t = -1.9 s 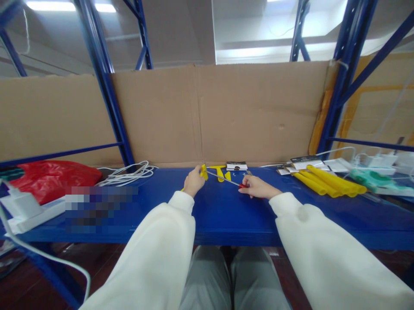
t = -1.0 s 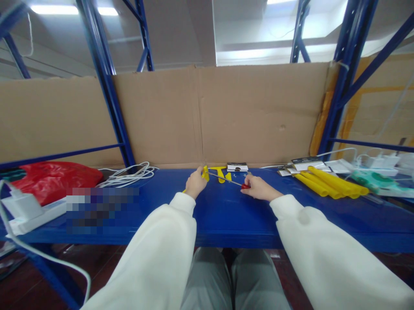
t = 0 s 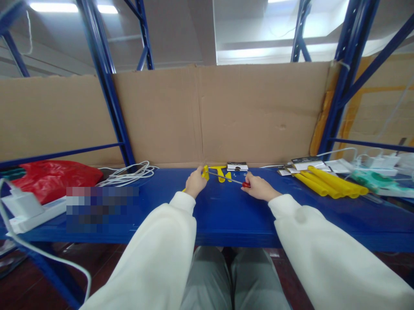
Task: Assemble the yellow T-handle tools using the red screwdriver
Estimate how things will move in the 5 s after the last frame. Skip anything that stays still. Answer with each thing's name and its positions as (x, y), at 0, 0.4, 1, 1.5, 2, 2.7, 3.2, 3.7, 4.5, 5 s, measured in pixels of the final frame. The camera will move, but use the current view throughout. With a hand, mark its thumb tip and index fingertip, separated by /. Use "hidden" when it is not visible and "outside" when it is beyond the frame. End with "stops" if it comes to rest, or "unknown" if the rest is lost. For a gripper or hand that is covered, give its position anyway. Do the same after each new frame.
left hand: (203, 178)/(204, 171) (202, 178)/(205, 172) (202, 178)/(205, 172) (202, 179)/(205, 171) (203, 177)/(205, 168) (215, 174)/(220, 166) (215, 175)/(221, 167) (216, 174)/(223, 166) (208, 172)/(211, 163) (211, 172)/(214, 164)
right hand: (242, 188)/(244, 185) (241, 189)/(244, 187) (240, 190)/(242, 187) (243, 189)/(244, 185) (244, 193)/(244, 191) (220, 169)/(222, 173) (217, 167)/(223, 172) (219, 166)/(224, 171) (249, 178)/(247, 179) (248, 175)/(246, 176)

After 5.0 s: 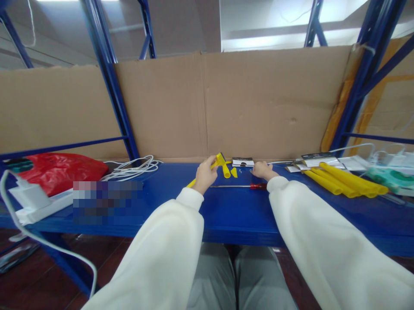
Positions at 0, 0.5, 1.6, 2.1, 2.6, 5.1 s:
yellow T-handle scraper: (206, 171) (206, 171) (234, 181) (207, 164) (205, 175) (213, 175)
left hand: (215, 167)/(218, 159) (215, 166)/(218, 158) (240, 170)/(244, 167) (218, 157)/(222, 149) (220, 172)/(227, 166) (224, 173)/(233, 171)
right hand: (254, 171)/(251, 172) (257, 165)/(254, 166) (249, 165)/(247, 165) (252, 176)/(245, 180) (246, 176)/(238, 175) (253, 169)/(261, 171)

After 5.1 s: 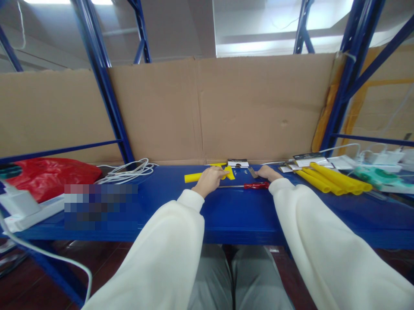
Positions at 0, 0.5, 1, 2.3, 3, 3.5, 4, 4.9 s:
yellow T-handle scraper: (209, 177) (209, 176) (209, 176) (212, 176) (197, 178) (193, 182) (193, 183) (201, 181)
small yellow clamp plate: hidden hidden hidden (234, 177) (231, 163) (231, 170) (229, 174) (228, 173)
left hand: (219, 175)/(229, 173) (220, 176)/(229, 173) (221, 175)/(229, 173) (224, 177)/(232, 177) (210, 171)/(214, 166) (203, 178)/(206, 171) (204, 178)/(207, 172) (205, 179)/(200, 174)

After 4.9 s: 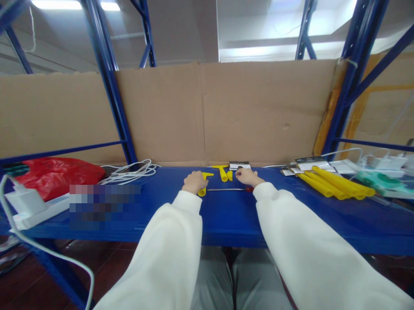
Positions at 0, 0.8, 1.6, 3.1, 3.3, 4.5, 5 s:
yellow T-handle scraper: (203, 183) hidden (216, 173) (215, 173) (215, 173) hidden hidden
yellow scraper with card sleeve: hidden hidden hidden (323, 178) (325, 179) (234, 165) (233, 167)
right hand: (237, 176)/(233, 176) (239, 175)/(236, 175) (239, 175)/(236, 176) (296, 166)/(307, 162) (315, 171)/(318, 168) (235, 166)/(229, 159) (230, 169)/(226, 157)

